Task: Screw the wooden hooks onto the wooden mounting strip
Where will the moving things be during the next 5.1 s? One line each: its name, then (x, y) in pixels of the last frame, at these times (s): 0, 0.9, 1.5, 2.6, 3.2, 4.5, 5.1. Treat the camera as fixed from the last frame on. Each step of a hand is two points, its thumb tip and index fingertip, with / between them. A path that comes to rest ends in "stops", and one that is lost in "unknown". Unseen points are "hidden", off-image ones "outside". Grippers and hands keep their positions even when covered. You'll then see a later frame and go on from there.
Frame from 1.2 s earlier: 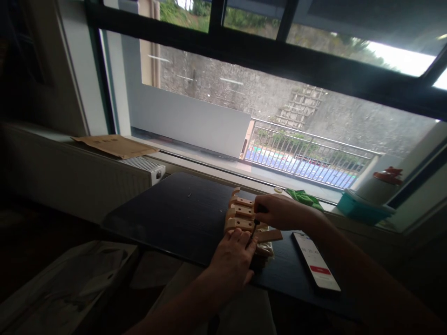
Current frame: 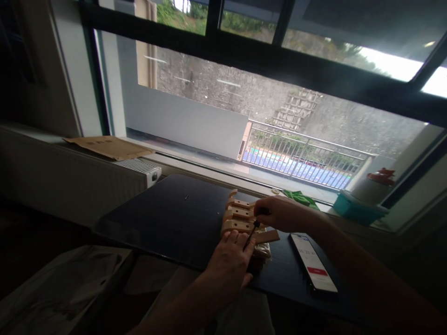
right hand: (259, 218)/(259, 221) (257, 215)/(260, 217) (260, 219)/(260, 221) (258, 209)/(259, 212) (261, 213)/(264, 217) (254, 207)/(260, 213) (255, 216)/(263, 221)

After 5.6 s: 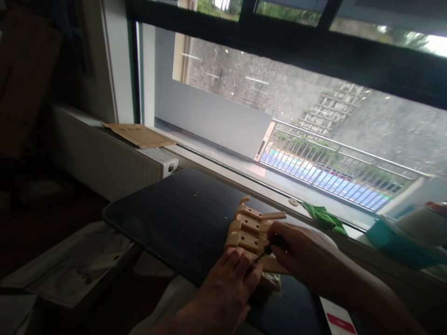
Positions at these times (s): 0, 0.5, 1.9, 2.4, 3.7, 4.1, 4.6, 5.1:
left hand: (256, 309)/(264, 268) (254, 311)/(263, 267) (253, 309)/(265, 270) (251, 307)/(264, 271) (246, 304)/(265, 271) (243, 302)/(265, 269) (245, 303)/(265, 270) (247, 305)/(266, 270)
right hand: (278, 245)/(276, 247) (272, 235)/(275, 239) (278, 245)/(277, 240) (271, 231)/(275, 237) (274, 232)/(274, 240) (275, 230)/(272, 233) (273, 227)/(280, 240) (272, 230)/(278, 242)

